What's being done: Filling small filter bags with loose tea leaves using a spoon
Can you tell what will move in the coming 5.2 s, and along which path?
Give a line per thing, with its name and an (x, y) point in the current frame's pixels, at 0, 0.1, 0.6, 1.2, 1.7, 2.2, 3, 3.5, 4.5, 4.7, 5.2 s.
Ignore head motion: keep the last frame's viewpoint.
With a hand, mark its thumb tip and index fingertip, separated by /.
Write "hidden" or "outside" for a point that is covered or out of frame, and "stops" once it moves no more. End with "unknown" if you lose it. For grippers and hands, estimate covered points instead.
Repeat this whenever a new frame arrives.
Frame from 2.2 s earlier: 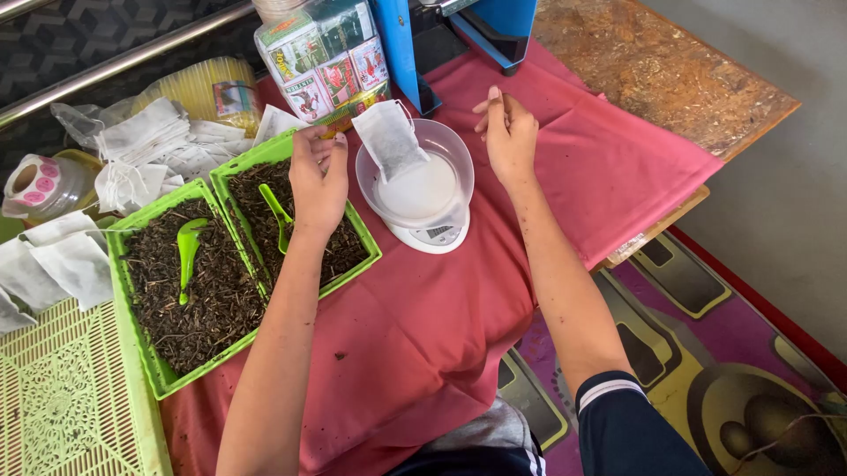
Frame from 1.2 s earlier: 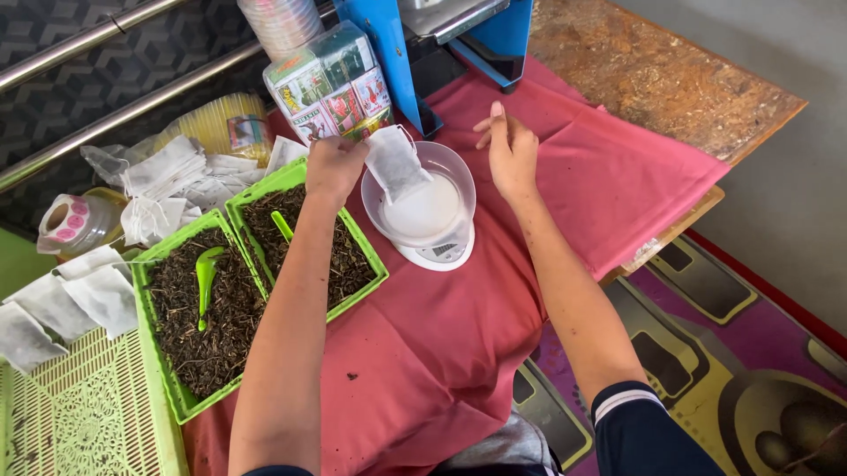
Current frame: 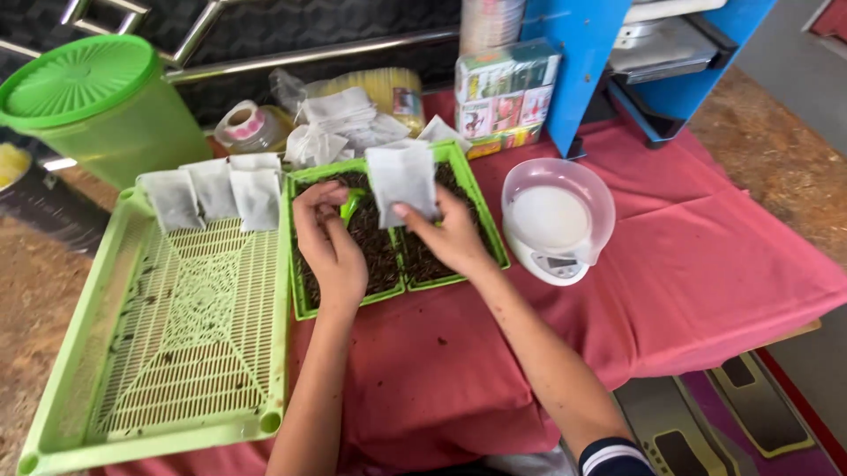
white drawstring tea filter bag: (402, 182) (400, 181) (386, 194) (364, 203) (376, 203) (366, 189) (353, 195) (356, 192) (362, 193) (360, 193) (387, 204)
left hand: (316, 207)/(336, 188) (318, 213)/(341, 223) (346, 215)/(338, 188) (368, 220)/(369, 214) (394, 233)/(382, 224) (366, 216)/(362, 210) (367, 217)/(351, 210) (365, 218)/(351, 213) (362, 220)/(357, 210) (359, 217)/(360, 209) (359, 218)/(385, 220)
right hand: (397, 207)/(405, 201) (394, 205)/(404, 201) (381, 217)/(393, 195) (396, 206)/(393, 200) (401, 205)/(398, 201) (392, 216)/(389, 214) (387, 221)/(374, 203) (390, 227)/(390, 227) (407, 224)/(382, 223) (408, 222)/(397, 250) (415, 211)/(394, 219)

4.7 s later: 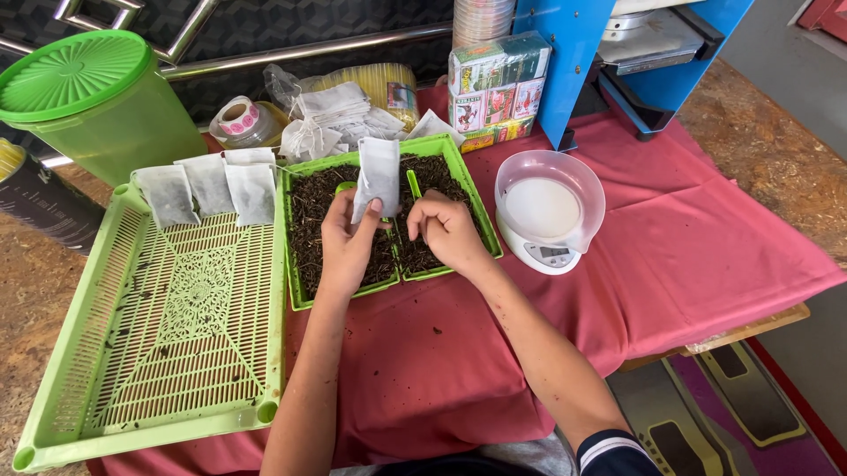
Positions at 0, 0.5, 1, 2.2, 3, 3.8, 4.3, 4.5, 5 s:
white drawstring tea filter bag: (377, 177) (404, 191) (400, 185) (380, 177) (388, 172) (392, 175) (383, 175) (383, 174) (390, 168)
left hand: (375, 202)/(375, 193) (375, 202)/(400, 207) (343, 216)/(364, 193) (375, 202)/(366, 198) (386, 211)/(378, 196) (384, 216)/(376, 216) (382, 218)/(374, 218) (381, 216)/(373, 217) (387, 212)/(381, 201)
right hand: (424, 211)/(411, 238) (432, 199)/(411, 206) (405, 206)/(413, 206) (420, 200)/(408, 183) (403, 211)/(416, 187) (406, 212)/(417, 201) (407, 214)/(413, 203) (407, 212)/(413, 202) (404, 208)/(413, 199)

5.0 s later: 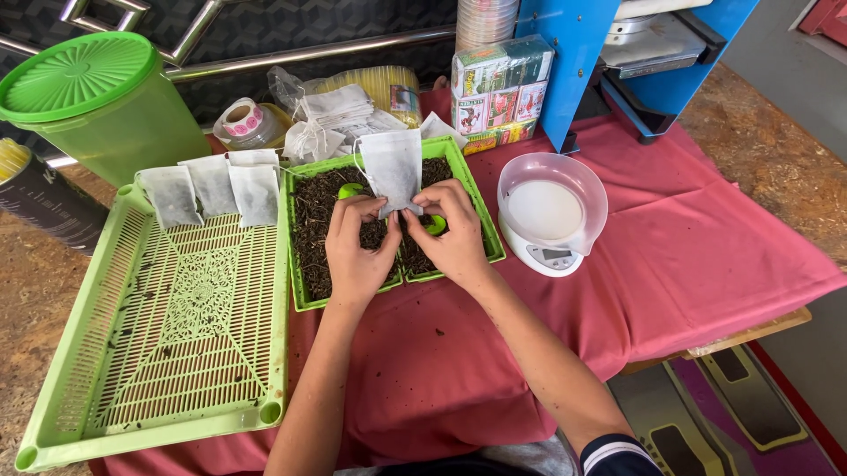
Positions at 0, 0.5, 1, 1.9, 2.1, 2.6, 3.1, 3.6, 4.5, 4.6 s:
white drawstring tea filter bag: (394, 171) (399, 172) (397, 177) (397, 206) (396, 210) (399, 214) (390, 212) (392, 213) stops
right hand: (408, 210)/(417, 201) (410, 212)/(410, 208) (409, 215)/(410, 210) (408, 219)/(404, 184) (408, 220)/(402, 185) (408, 221)/(397, 190) (406, 214)/(401, 188) (410, 212)/(400, 195) stops

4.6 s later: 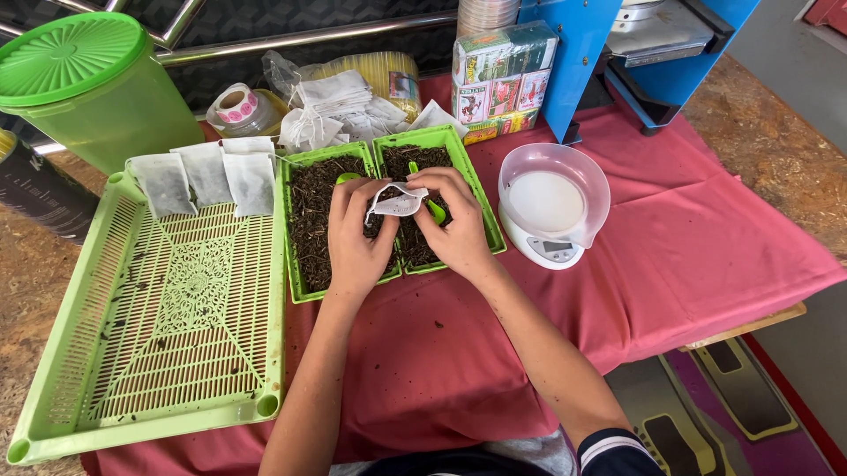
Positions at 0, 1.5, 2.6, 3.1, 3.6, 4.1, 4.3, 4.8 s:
white drawstring tea filter bag: (398, 201) (402, 206) (408, 169) (403, 165) (403, 163) (396, 175) (395, 180) (396, 186)
left hand: (393, 206)/(389, 181) (396, 208)/(396, 191) (403, 207)/(399, 198) (399, 205)/(396, 201) (398, 203)/(389, 208) (396, 202)/(389, 201) stops

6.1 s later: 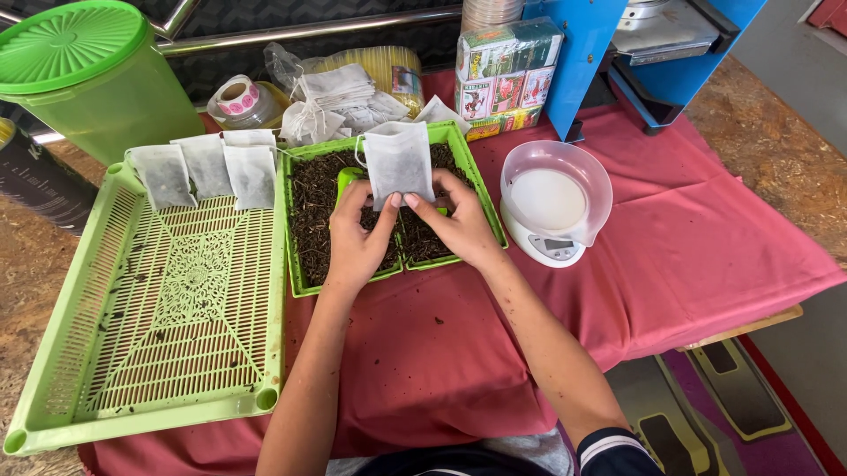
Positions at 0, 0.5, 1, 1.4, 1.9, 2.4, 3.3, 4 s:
white drawstring tea filter bag: (398, 164) (402, 159) (409, 152) (397, 145) (403, 143) (401, 146) (401, 150) (393, 161)
left hand: (396, 196)/(391, 197) (398, 196)/(392, 191) (393, 192)/(391, 190) (384, 189)/(384, 189) (384, 188)/(385, 184) (371, 185)/(372, 182) (381, 189)/(381, 188) (393, 198)/(382, 190)
right hand: (409, 197)/(412, 181) (414, 191)/(415, 177) (416, 188)/(416, 176) (419, 185)/(418, 174) (430, 176)/(429, 166) (421, 188)/(415, 179) stops

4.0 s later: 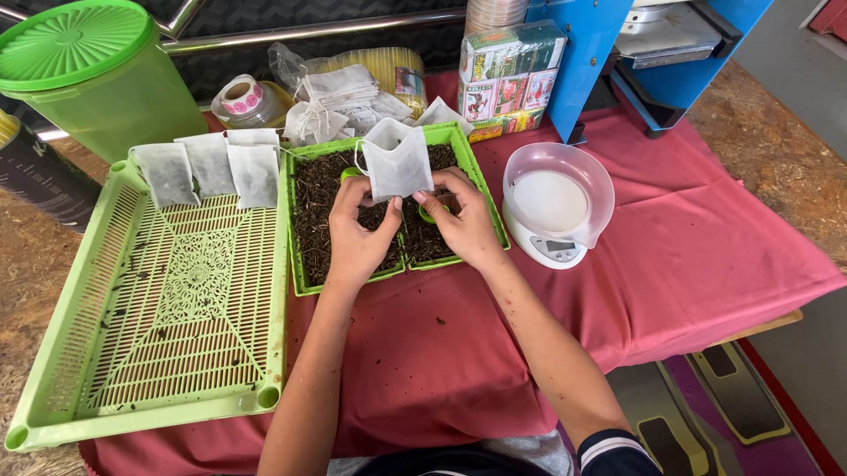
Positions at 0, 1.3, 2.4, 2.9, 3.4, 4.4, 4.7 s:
white drawstring tea filter bag: (397, 161) (404, 177) (402, 185) (402, 188) (408, 184) (401, 167) (410, 159)
left hand: (396, 198)/(386, 190) (405, 202)/(397, 194) (403, 194)/(400, 188) (403, 196)/(402, 192) (411, 201)/(400, 194) (404, 199)/(393, 205) (406, 202)/(396, 205)

